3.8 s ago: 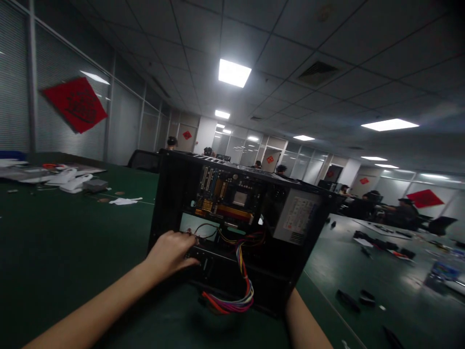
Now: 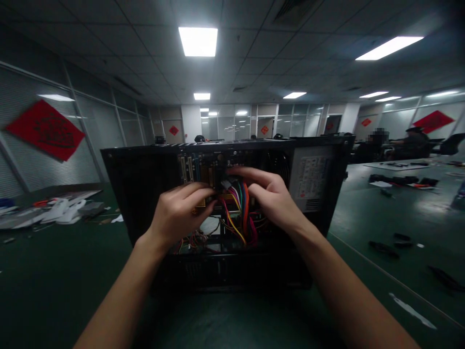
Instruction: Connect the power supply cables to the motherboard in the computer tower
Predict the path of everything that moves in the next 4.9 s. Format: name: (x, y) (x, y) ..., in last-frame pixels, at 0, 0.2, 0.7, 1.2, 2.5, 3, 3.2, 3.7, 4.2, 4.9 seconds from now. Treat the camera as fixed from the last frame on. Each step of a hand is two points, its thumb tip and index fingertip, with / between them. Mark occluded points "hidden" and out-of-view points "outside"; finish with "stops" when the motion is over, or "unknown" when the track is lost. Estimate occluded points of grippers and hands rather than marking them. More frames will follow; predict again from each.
multicolored power cable bundle with black connector: (238, 199) (228, 203) (226, 216) (235, 230) stops
left hand: (214, 202)/(215, 193) (212, 201)/(214, 188) (218, 206)/(223, 199) unknown
right hand: (244, 187)/(225, 172) (233, 198)/(216, 182) (232, 202)/(223, 199) (248, 223)/(245, 221) stops

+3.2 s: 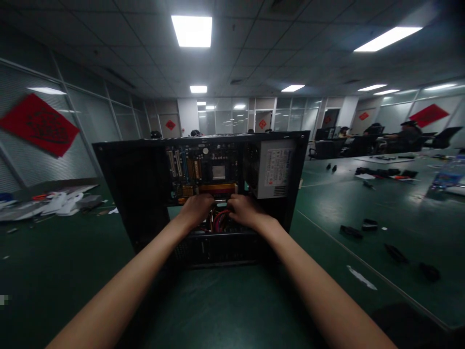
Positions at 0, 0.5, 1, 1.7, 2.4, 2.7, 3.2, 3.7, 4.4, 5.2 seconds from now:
right hand: (230, 213)/(228, 210) (230, 212)/(228, 210) (231, 213)/(229, 210) (232, 213)/(230, 211) (225, 205)/(224, 205) (225, 204)/(225, 203) (226, 203)/(225, 202) (225, 202)/(225, 202) (225, 202)/(224, 201) (228, 206)/(225, 203)

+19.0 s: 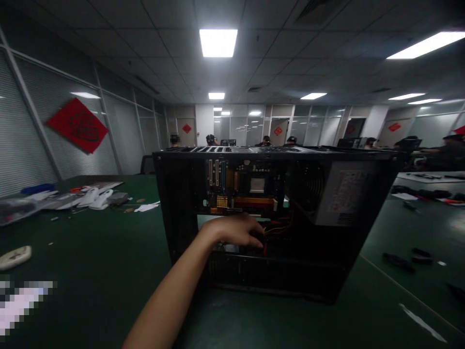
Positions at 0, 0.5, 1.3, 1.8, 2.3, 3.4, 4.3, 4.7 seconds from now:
multicolored power cable bundle with black connector: (263, 244) (265, 210) (276, 200) (299, 210) (286, 213) (268, 207) (256, 235) (254, 232)
left hand: (260, 249)/(265, 248) (264, 189)/(265, 175) (269, 190)/(264, 166) (262, 218)/(270, 205) (270, 212)/(266, 183) (257, 197)/(261, 187) (247, 220)/(247, 219) (243, 217)/(245, 214)

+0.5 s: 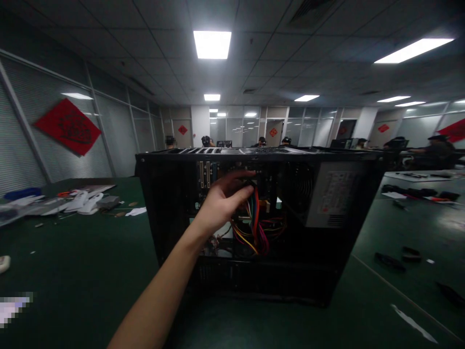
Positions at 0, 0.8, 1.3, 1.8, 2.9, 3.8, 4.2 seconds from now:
multicolored power cable bundle with black connector: (255, 211) (262, 201) (286, 212) (273, 215) (258, 209) (249, 236) (247, 234)
left hand: (254, 189)/(255, 176) (255, 191)/(251, 166) (250, 220)/(258, 207) (258, 214)/(253, 184) (247, 198)/(251, 188) (240, 221)/(241, 220) (236, 218)/(238, 215)

